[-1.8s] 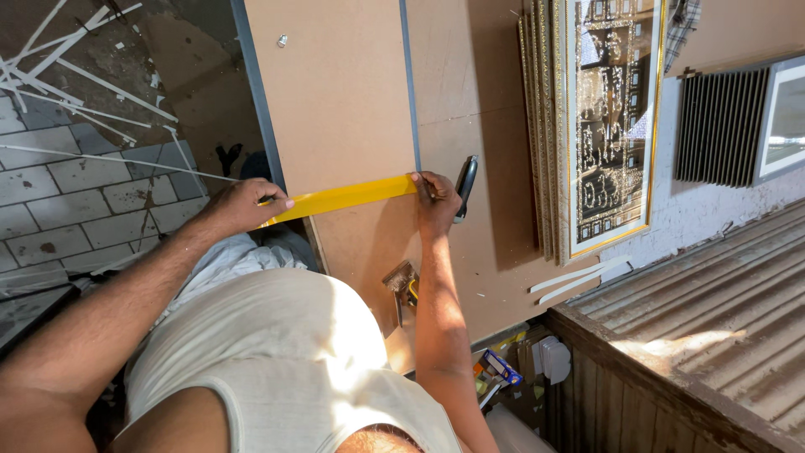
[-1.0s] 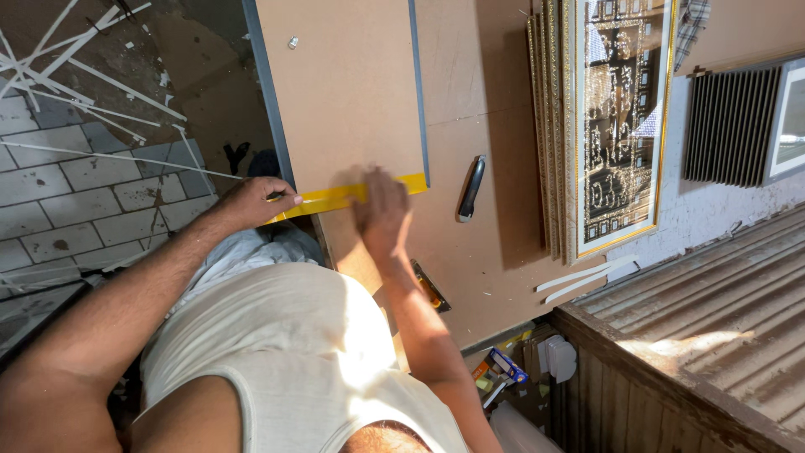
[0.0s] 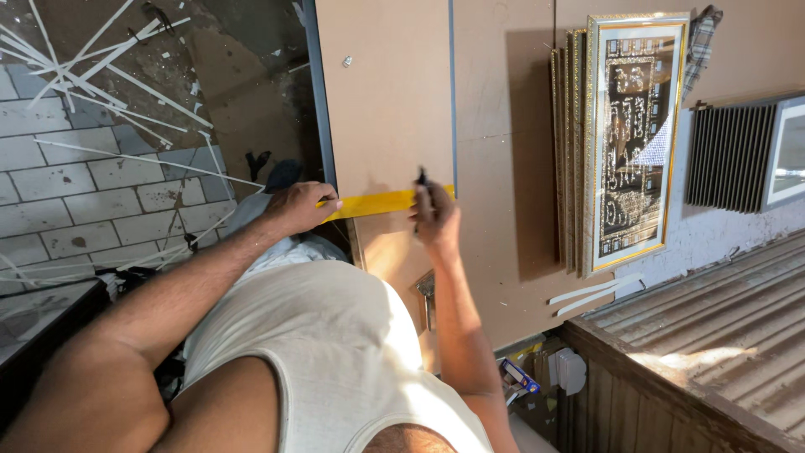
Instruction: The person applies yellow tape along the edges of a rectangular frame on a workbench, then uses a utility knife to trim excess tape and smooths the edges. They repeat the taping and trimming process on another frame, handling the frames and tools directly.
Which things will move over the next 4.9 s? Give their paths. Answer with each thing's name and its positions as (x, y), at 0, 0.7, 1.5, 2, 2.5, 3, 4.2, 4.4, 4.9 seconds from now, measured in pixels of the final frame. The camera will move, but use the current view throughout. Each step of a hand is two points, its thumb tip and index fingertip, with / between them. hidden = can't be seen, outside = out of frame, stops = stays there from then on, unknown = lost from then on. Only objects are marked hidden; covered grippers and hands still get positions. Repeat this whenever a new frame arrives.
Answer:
yellow tape roll: (314, 213) (311, 204) (322, 172) (342, 163) (341, 164) (345, 164) (368, 100) (343, 55) outside
black utility knife: (423, 199) (345, 210) (431, 120) stops
left hand: (349, 200)/(339, 198) (344, 190)/(342, 187) (351, 183)/(334, 145) (363, 207)/(370, 172) (348, 202)/(368, 176) (347, 202)/(373, 174) (362, 124)/(398, 117) (336, 77)/(395, 67) outside
right hand: (423, 186)/(419, 183) (334, 211)/(350, 216) (362, 194)/(353, 167) (411, 194)/(395, 171) (402, 196)/(400, 169) (497, 178)/(497, 160) (368, 126)/(385, 122) (348, 90)/(356, 92) (367, 212)/(365, 216)

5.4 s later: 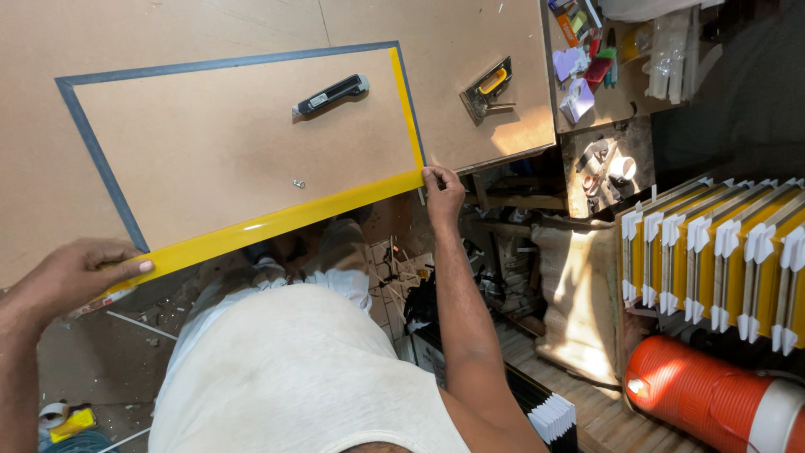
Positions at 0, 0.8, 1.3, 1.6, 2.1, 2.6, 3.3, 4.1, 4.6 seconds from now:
yellow tape roll: (98, 296) (95, 292) (98, 288) (98, 287) (90, 292) (115, 292) (128, 278) (115, 332) (53, 271)
black utility knife: (332, 96) (332, 96) (332, 96) (332, 96) (332, 96) (332, 96) (190, 247) (187, 136) (211, 136)
left hand: (150, 268)/(134, 272) (146, 256)/(142, 255) (148, 250)/(144, 250) (149, 247)/(143, 245) (145, 249)/(139, 251) (160, 254)/(151, 250) (149, 252)/(151, 243) (131, 309)/(121, 288) (131, 266)/(60, 245)
right hand: (423, 159)/(426, 159) (414, 158)/(418, 160) (409, 155)/(418, 156) (369, 164)/(386, 145) (214, 291)/(202, 226) (377, 129)/(401, 91) (185, 276)/(168, 233) (170, 182)/(146, 149) (152, 264)/(106, 259)

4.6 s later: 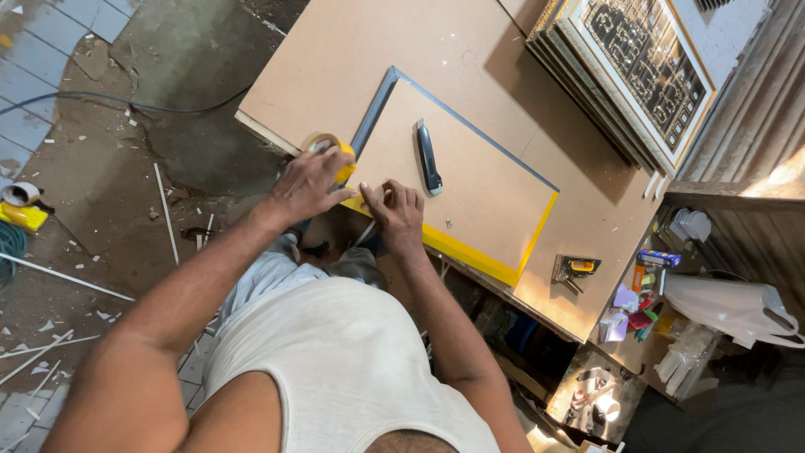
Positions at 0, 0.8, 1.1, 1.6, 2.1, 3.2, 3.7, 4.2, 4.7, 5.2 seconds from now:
yellow tape roll: (330, 159) (376, 174) (380, 177) (387, 180) (380, 177) (317, 204) (340, 206) (329, 222) (335, 209) (339, 208)
left hand: (360, 193)/(354, 152) (380, 213)/(400, 181) (382, 216)/(405, 182) (387, 217)/(410, 180) (382, 214)/(407, 180) (333, 201)/(319, 183) (349, 198)/(343, 181) (354, 205)/(338, 199) (356, 187)/(345, 184) (358, 183)/(348, 185)
right hand: (362, 201)/(357, 178) (514, 279)/(520, 262) (509, 275)/(512, 259) (422, 234)/(421, 210) (556, 293)/(563, 284) (347, 197)/(343, 179) (357, 191)/(363, 188) (415, 80)/(422, 84) (410, 70)/(415, 80) (389, 116)/(425, 64)

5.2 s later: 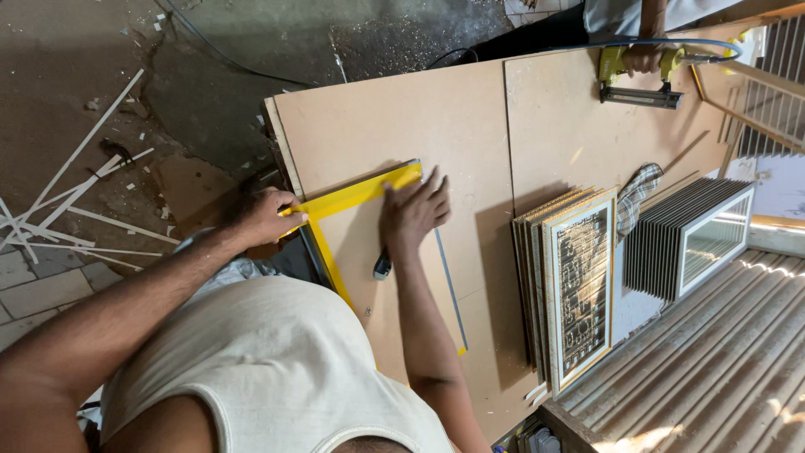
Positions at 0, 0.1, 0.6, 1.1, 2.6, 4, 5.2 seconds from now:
yellow tape roll: (282, 221) (281, 221) (279, 215) (278, 217) (294, 198) (433, 304) (426, 224)
black utility knife: (384, 262) (384, 262) (383, 250) (317, 250) (401, 266) stops
left hand: (316, 214)/(305, 210) (317, 214)/(304, 211) (311, 214)/(303, 204) (313, 213)/(304, 198) (319, 214)/(314, 187) (435, 321)/(448, 303) (428, 231)/(427, 223)
right hand: (382, 184)/(436, 170) (335, 205)/(392, 182) (372, 246)/(392, 239) (312, 261)/(319, 228) (397, 180)/(395, 170) (441, 314)/(440, 320) (475, 362)/(468, 367)

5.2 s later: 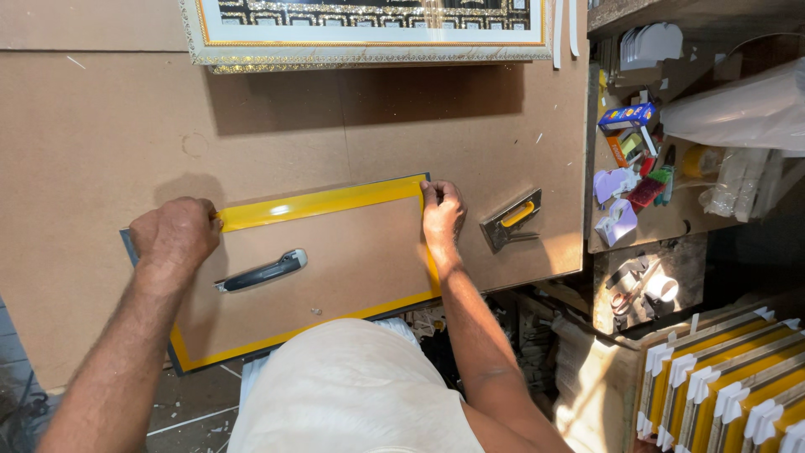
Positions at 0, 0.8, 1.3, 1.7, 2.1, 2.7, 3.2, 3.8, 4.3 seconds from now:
yellow tape roll: (208, 224) (217, 222) (104, 239) (120, 236) (124, 233) (122, 229) (124, 229) (113, 229) (55, 218)
black utility knife: (262, 272) (262, 272) (262, 272) (262, 272) (262, 272) (262, 272) (199, 272) (134, 267) (200, 287)
left hand: (217, 224)/(210, 217) (212, 222)/(208, 218) (110, 255)/(111, 242) (121, 252)/(126, 237) (126, 249)/(130, 233) (124, 249)/(119, 236) (126, 247)/(122, 232) (118, 246)/(122, 232) (75, 229)/(69, 215)
right hand: (425, 179)/(430, 186) (339, 217)/(404, 172) (329, 214)/(391, 173) (329, 212)/(389, 175) (331, 209)/(390, 175) (75, 332)/(126, 237) (180, 288)/(196, 272) (117, 284)/(141, 275) (175, 299)/(192, 278)

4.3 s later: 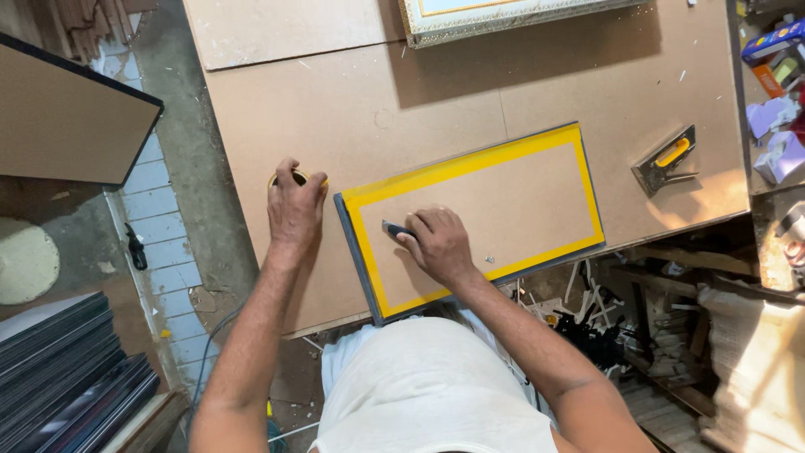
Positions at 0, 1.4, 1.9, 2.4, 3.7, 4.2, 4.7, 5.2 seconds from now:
black utility knife: (405, 235) (421, 240) (421, 240) (437, 242) (735, 115) stops
gray-edged picture frame with brown backing: (472, 218) (472, 218) (472, 218) (472, 218) (487, 217) (489, 230) (581, 206) (616, 167)
metal and yellow staple gun: (665, 161) (665, 161) (665, 161) (678, 157) (704, 158) stops
white paper corner protector: hidden hidden hidden hidden outside outside (734, 116) (701, 111)
left hand: (322, 186)/(320, 174) (382, 186)/(376, 185) (377, 184)/(376, 170) (434, 227)/(399, 216) (539, 274)/(543, 234) (534, 270)/(541, 246) (655, 191)/(659, 169) (740, 114)/(753, 82)
right hand: (398, 238)/(408, 221) (490, 153)/(493, 151) (459, 170)/(466, 160) (698, 158)/(704, 167) (785, 111)/(793, 117) outside (763, 129)/(762, 123) (670, 128)/(683, 117)

